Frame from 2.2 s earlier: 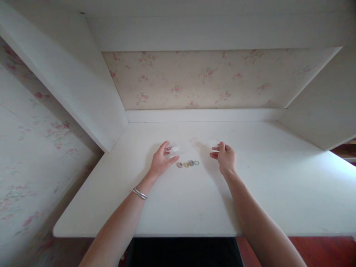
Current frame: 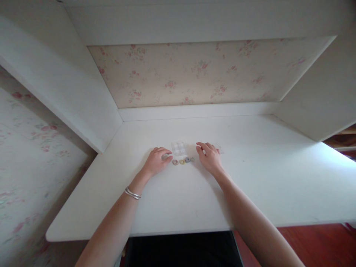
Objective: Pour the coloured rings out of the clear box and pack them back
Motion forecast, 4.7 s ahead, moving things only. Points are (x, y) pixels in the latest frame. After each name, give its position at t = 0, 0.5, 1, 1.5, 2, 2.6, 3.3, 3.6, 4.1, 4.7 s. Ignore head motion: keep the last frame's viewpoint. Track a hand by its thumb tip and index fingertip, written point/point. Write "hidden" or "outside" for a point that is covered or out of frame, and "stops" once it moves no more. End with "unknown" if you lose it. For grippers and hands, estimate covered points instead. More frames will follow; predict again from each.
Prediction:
left hand: (172, 157)/(173, 154) (176, 165)/(178, 164) (176, 163)/(177, 163) (172, 148)/(173, 148) (176, 144)/(176, 143) (177, 149)/(177, 145) (178, 149)/(178, 145) (173, 151)/(174, 150) (175, 165)/(177, 165) (174, 160)/(175, 160)
right hand: (199, 147)/(196, 145) (190, 154)/(186, 152) (190, 153)/(187, 153) (180, 162)/(178, 160) (177, 165)/(177, 166) (177, 163)/(176, 165) (190, 145)/(188, 145) (182, 143)/(181, 144) (192, 145)/(190, 146) (185, 158)/(183, 160)

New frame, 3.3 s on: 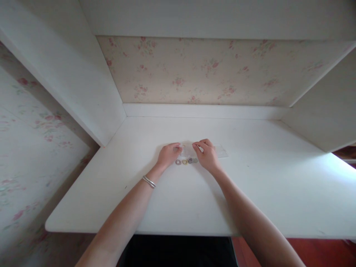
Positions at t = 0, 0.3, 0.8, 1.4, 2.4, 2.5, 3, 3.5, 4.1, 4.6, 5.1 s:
pink ring: (178, 162) (178, 162) (178, 162) (178, 162) (178, 162) (178, 162) (178, 162) (178, 162) (178, 162) (182, 161) (186, 159)
left hand: (182, 148)/(182, 145) (176, 150)/(178, 150) (178, 165)/(180, 164) (178, 160)/(178, 160) (183, 141)/(183, 142) (182, 142)/(183, 143) (174, 153)/(175, 153) (178, 164)/(180, 165) (177, 159)/(179, 161) (179, 145)/(180, 147) (179, 147)/(179, 149)
right hand: (195, 145)/(193, 145) (187, 143)/(185, 143) (197, 146)/(194, 147) (189, 159)/(187, 160) (179, 165)/(179, 168) (179, 165)/(179, 168) (177, 167)/(177, 168) (186, 142)/(185, 144) (189, 154)/(187, 154) (181, 165)/(182, 168) (188, 160)/(186, 161)

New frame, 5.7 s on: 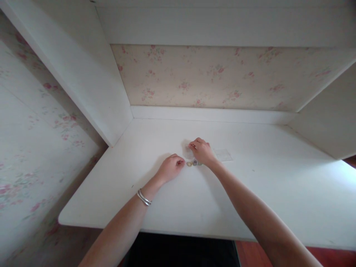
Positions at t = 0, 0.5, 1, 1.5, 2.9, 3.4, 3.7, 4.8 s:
left hand: (184, 162)/(186, 165) (190, 167)/(192, 165) (188, 162)/(189, 163) (189, 152)/(189, 151) (188, 163)/(189, 164) (188, 152)/(189, 151) (185, 153)/(188, 152) (188, 171)/(189, 171)
right hand: (191, 145)/(190, 147) (204, 155)/(201, 156) (198, 163)/(196, 163) (193, 168)/(191, 168) (198, 159)/(195, 158) (193, 168)/(189, 169) (192, 168)/(190, 171) (196, 151)/(194, 152)

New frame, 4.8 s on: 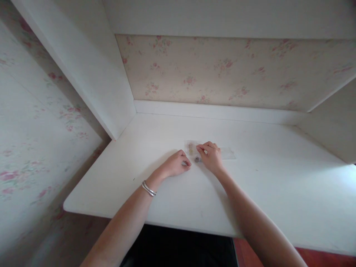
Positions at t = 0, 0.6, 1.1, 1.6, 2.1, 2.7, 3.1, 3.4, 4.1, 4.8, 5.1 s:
yellow ring: (190, 163) (192, 152) stops
left hand: (189, 167)/(191, 166) (191, 152)/(190, 152) (189, 149)/(191, 149) (191, 154)/(194, 154) (192, 155)/(195, 155) (193, 156)/(195, 156) (198, 161)/(201, 159) (199, 162)/(201, 161) (198, 160)/(200, 161) (200, 149)/(200, 148) (199, 149)/(200, 148)
right hand: (199, 148)/(197, 148) (203, 157)/(200, 157) (200, 162)/(197, 161) (201, 161)/(198, 161) (201, 161)/(198, 161) (203, 157)/(200, 157) (207, 149)/(204, 147) (204, 148)/(201, 147) (206, 151)/(203, 150) (204, 161)/(201, 163) (203, 161)/(200, 164)

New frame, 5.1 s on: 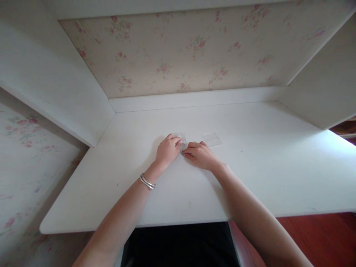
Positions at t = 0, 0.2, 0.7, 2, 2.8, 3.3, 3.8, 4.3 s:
blue-purple ring: (178, 155) (178, 155) (178, 155) (178, 155) (178, 155) (178, 155) (181, 144) (182, 145)
left hand: (181, 141)/(182, 140) (175, 146)/(177, 144) (177, 152)/(178, 152) (178, 154)/(180, 153) (180, 157)/(181, 157) (178, 152)/(179, 153) (179, 141)/(179, 141) (175, 148)/(177, 148)
right hand: (186, 154)/(185, 156) (186, 154)/(183, 156) (185, 152)/(182, 154) (187, 146)/(184, 146) (189, 143)/(186, 143) (188, 145)/(185, 145) (182, 157)/(181, 160) (186, 149)/(184, 151)

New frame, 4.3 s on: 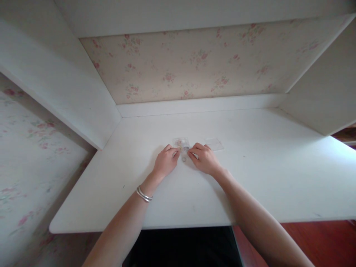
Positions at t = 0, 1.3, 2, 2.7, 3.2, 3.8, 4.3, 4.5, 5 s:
green ring: hidden (191, 155) (189, 143) (186, 145) hidden hidden (183, 142) stops
left hand: (180, 152)/(181, 152) (185, 145)/(186, 146) (193, 161)/(193, 159) (191, 160)/(191, 162) stops
right hand: (190, 153)/(188, 154) (195, 156)/(192, 160) (191, 143)/(189, 144) (189, 144)/(187, 145) (188, 144)/(189, 149) (185, 146)/(186, 150) (187, 143)/(188, 145) (188, 142)/(187, 146) (189, 141)/(189, 145)

